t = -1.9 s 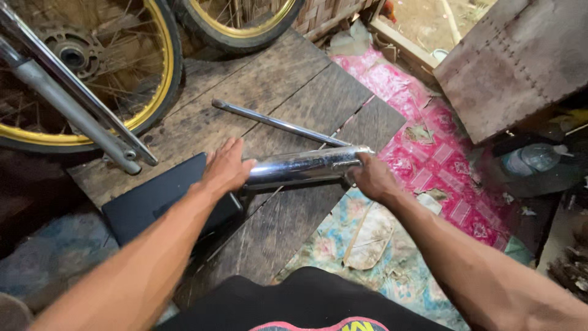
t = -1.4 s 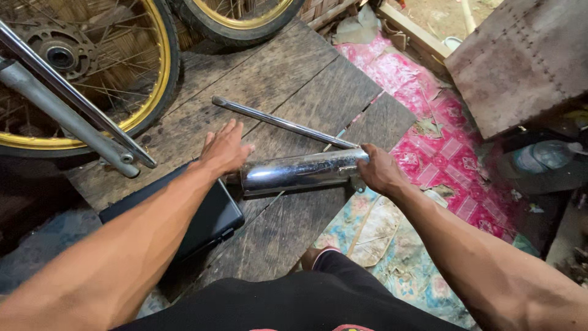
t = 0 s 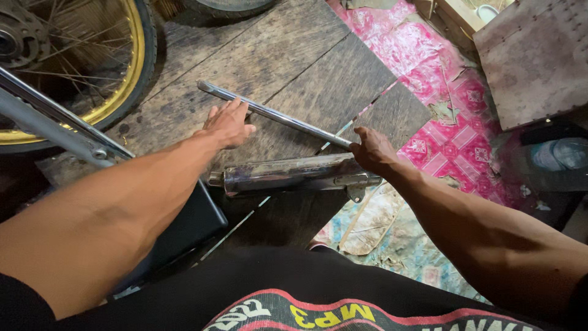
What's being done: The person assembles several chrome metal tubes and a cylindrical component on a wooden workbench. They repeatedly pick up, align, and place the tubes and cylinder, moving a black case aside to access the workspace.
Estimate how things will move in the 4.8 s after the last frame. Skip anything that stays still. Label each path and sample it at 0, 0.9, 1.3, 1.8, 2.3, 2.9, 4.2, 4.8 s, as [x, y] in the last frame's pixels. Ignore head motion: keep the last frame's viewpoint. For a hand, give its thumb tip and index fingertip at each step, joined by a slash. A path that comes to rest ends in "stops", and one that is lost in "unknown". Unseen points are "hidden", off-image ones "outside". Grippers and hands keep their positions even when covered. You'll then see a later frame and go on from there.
long chrome fork tube: [288, 121] [288, 121] [288, 121] [288, 121] [286, 134] [291, 137] [275, 154] [236, 234]
left hand: [254, 129]/[245, 102] [253, 137]/[244, 112] [253, 139]/[245, 122] [256, 140]/[255, 116] [255, 144]/[255, 120] [254, 139]/[260, 125] [233, 157]/[233, 148] [180, 228]/[183, 211]
right hand: [352, 147]/[359, 130] [352, 151]/[355, 138] [350, 150]/[353, 137] [339, 150]/[341, 137] [336, 152]/[335, 142] [335, 155]/[335, 147] [335, 160]/[333, 156] [321, 269]/[321, 252]

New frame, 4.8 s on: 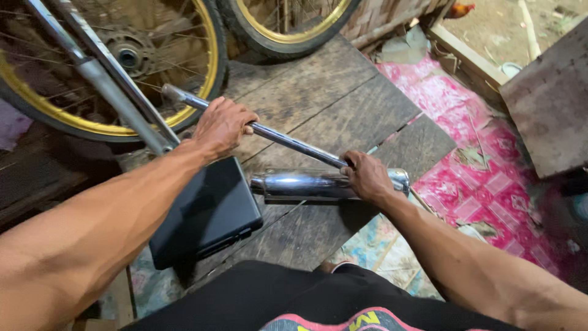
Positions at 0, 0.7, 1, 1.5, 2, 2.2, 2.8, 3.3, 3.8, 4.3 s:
long chrome fork tube: [287, 141] [248, 194] [209, 240] [167, 291] [68, 286] [21, 295] outside outside outside outside
left hand: [252, 131]/[254, 122] [211, 172]/[217, 161] [168, 226]/[175, 213] [121, 274]/[126, 256] [38, 253]/[51, 241] outside/[6, 250] outside outside outside outside
right hand: [343, 168]/[343, 159] [316, 221]/[310, 201] [282, 253]/[287, 230] [251, 287]/[257, 264] [176, 299]/[186, 280] [142, 308]/[158, 288] [107, 300]/[128, 280] [89, 268]/[114, 253] [53, 245]/[80, 234] [21, 222]/[51, 217]

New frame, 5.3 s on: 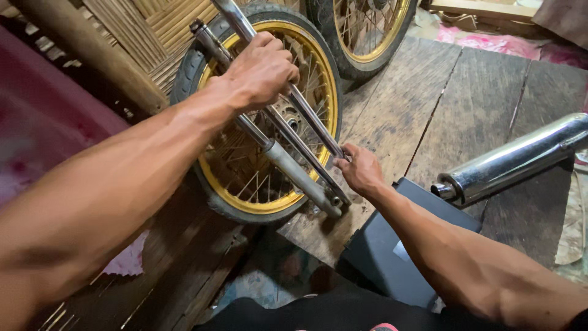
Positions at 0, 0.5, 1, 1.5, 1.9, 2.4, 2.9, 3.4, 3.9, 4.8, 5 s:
long chrome fork tube: [296, 97] [293, 103] [293, 102] [296, 100] [296, 99] [299, 101] [298, 96] [273, 128] [268, 136] stops
left hand: [289, 88]/[284, 89] [287, 93]/[274, 97] [277, 95]/[277, 95] [286, 100]/[291, 98] [285, 90]/[292, 95] [294, 87]/[284, 98] [298, 92]/[289, 93] [273, 121]/[272, 123] [258, 124]/[272, 129] stops
right hand: [334, 160]/[340, 154] [333, 166]/[334, 161] [330, 166]/[332, 158] [332, 172]/[333, 156] [331, 171]/[336, 152] [334, 162]/[335, 153] [335, 159]/[340, 154] [310, 187]/[317, 180] [302, 190]/[314, 182] stops

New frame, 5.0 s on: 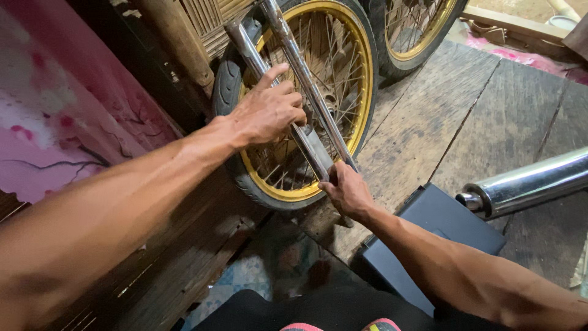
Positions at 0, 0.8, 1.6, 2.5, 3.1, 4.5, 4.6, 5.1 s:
long chrome fork tube: [294, 127] [295, 126] [292, 125] [297, 126] [304, 115] [305, 116] [306, 118] [297, 93]
left hand: [287, 112]/[302, 122] [288, 111]/[306, 121] [287, 118]/[308, 118] [285, 111]/[298, 116] [298, 100]/[310, 109] [315, 126]/[327, 109] [318, 131]/[333, 112] [373, 159]/[381, 132]
right hand: [319, 185]/[334, 180] [320, 185]/[336, 178] [317, 186]/[334, 180] [321, 185]/[336, 180] [331, 176]/[345, 175] [352, 194]/[367, 179] [356, 196]/[370, 181] [385, 195]/[402, 182]

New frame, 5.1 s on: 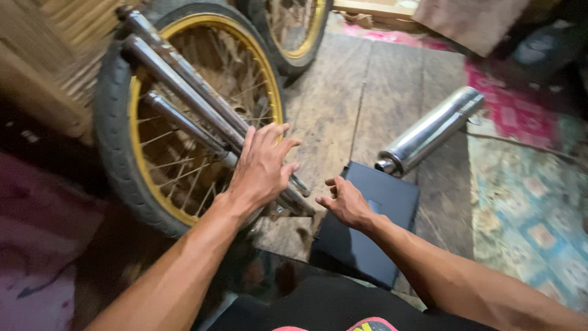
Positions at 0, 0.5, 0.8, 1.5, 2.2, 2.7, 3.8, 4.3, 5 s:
chrome cylindrical muffler: [432, 131] [432, 131] [432, 131] [432, 131] [432, 131] [432, 131] [432, 131] [432, 131] [431, 107]
left hand: [296, 168]/[297, 142] [344, 171]/[342, 143] [363, 177]/[358, 148] [437, 215]/[416, 186] [496, 213]/[468, 183] [521, 185]/[492, 157] [559, 110]/[523, 99] [531, 78]/[499, 71] [483, 66]/[454, 67]
right hand: [318, 198]/[330, 183] [364, 186]/[375, 172] [388, 188]/[399, 174] [468, 208]/[469, 190] [522, 215]/[516, 195] [537, 178]/[530, 162] [581, 103]/[562, 93] [559, 68]/[544, 60] [505, 54]/[495, 46]

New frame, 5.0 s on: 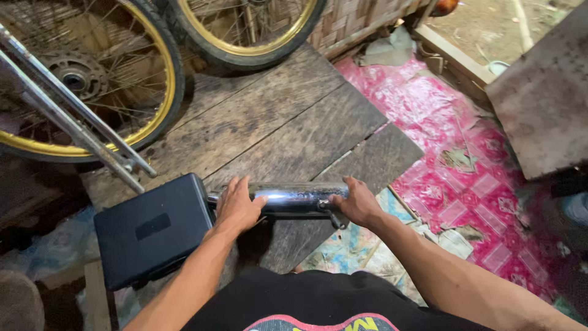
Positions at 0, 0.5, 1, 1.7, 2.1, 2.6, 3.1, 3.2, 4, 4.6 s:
chrome cylindrical muffler: [289, 200] [290, 195] [291, 199] [300, 199] [301, 192] [307, 158] [293, 132] [291, 130] stops
left hand: [264, 197]/[243, 176] [273, 187]/[247, 169] [289, 204]/[275, 167] [286, 194]/[286, 159] [290, 174]/[291, 147] [306, 132]/[298, 109] [303, 110]/[290, 89] [301, 108]/[288, 86] [294, 107]/[280, 83] [300, 105]/[282, 82]
right hand: [333, 198]/[347, 180] [338, 188]/[350, 171] [353, 198]/[347, 164] [366, 195]/[352, 155] [369, 171]/[355, 141] [370, 114]/[352, 91] [354, 84]/[332, 64] [351, 81]/[330, 62] [345, 78]/[323, 54] [347, 79]/[327, 55]

